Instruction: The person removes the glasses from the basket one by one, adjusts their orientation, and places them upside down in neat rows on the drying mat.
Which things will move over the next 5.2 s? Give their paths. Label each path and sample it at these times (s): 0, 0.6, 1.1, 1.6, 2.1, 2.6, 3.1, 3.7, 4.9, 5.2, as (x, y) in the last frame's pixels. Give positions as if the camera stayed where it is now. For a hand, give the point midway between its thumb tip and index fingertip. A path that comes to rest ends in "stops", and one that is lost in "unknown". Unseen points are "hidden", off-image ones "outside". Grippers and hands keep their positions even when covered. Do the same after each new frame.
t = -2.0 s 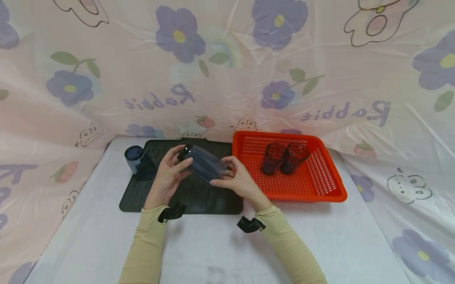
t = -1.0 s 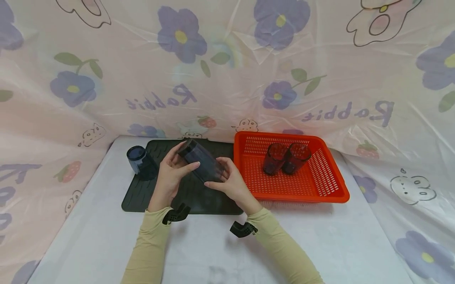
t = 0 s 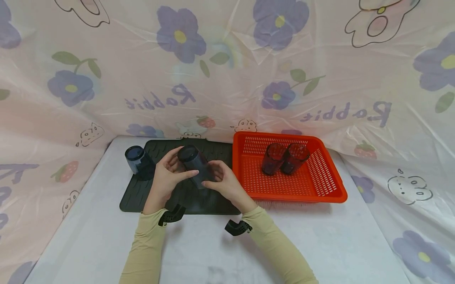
dark blue translucent glass: (195, 166) (191, 169) (186, 170) (178, 170) (169, 169) (165, 167) (165, 165) stops
left hand: (191, 159) (188, 162) (182, 163) (174, 164) (166, 163) (161, 161) (162, 159) (164, 159) (164, 157) (160, 154)
right hand: (208, 174) (213, 169) (227, 159) (242, 153) (259, 152) (269, 153) (278, 156) (291, 155) (308, 155) (313, 154)

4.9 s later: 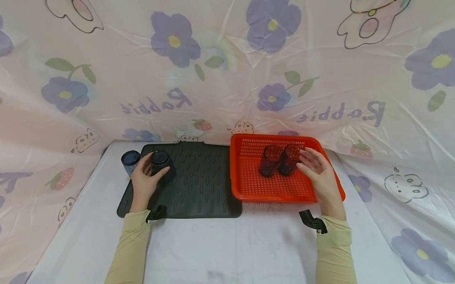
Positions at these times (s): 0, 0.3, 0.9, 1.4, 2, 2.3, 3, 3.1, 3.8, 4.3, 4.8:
right hand: (304, 156) (309, 155) (310, 152) (305, 150) (301, 150) (298, 150) (297, 150) (296, 150) (296, 152) (296, 155) (297, 160)

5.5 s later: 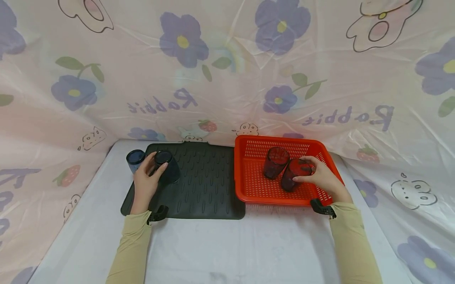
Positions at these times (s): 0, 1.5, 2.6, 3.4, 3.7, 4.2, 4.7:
dark blue translucent glass: (296, 174) (284, 177) (270, 170) (261, 167) (257, 164) (251, 162) (243, 163)
right hand: (300, 168) (288, 173) (275, 166) (267, 163) (265, 159) (258, 157) (252, 157)

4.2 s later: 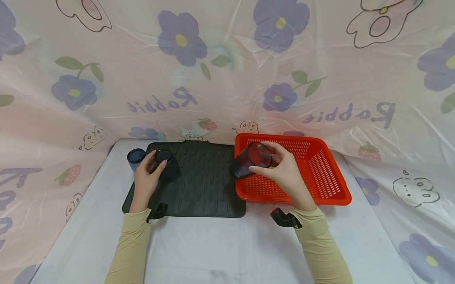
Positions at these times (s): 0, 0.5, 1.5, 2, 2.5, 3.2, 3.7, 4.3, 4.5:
dark blue translucent glass: (250, 161) (242, 162) (233, 165) (231, 166) (228, 167) (225, 169) (224, 171) (221, 174) (219, 176)
left hand: (161, 156) (160, 157) (161, 164) (169, 175) (184, 176) (205, 177) (213, 179) (211, 182) (208, 183)
right hand: (258, 155) (251, 156) (244, 159) (245, 160) (245, 160) (243, 162) (242, 164) (240, 167) (239, 171)

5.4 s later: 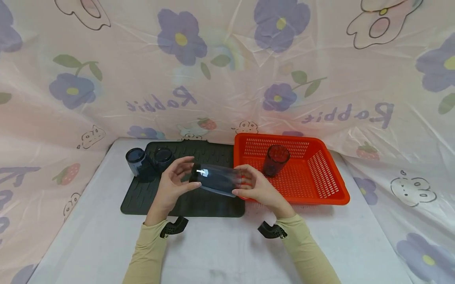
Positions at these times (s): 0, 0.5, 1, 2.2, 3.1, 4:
dark blue translucent glass: (215, 179) (215, 176) (215, 171) (211, 170) (198, 167) (195, 168)
left hand: (197, 172) (195, 166) (198, 167) (200, 168) (187, 165) (189, 164)
right hand: (235, 181) (232, 181) (233, 177) (231, 178) (254, 167) (276, 163)

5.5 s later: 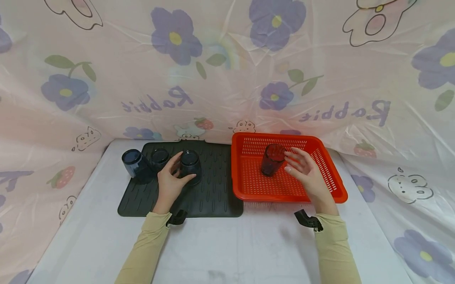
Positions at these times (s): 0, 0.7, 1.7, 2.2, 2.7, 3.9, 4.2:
right hand: (292, 157) (294, 151) (292, 151) (290, 150) (287, 149) (279, 151) (278, 151)

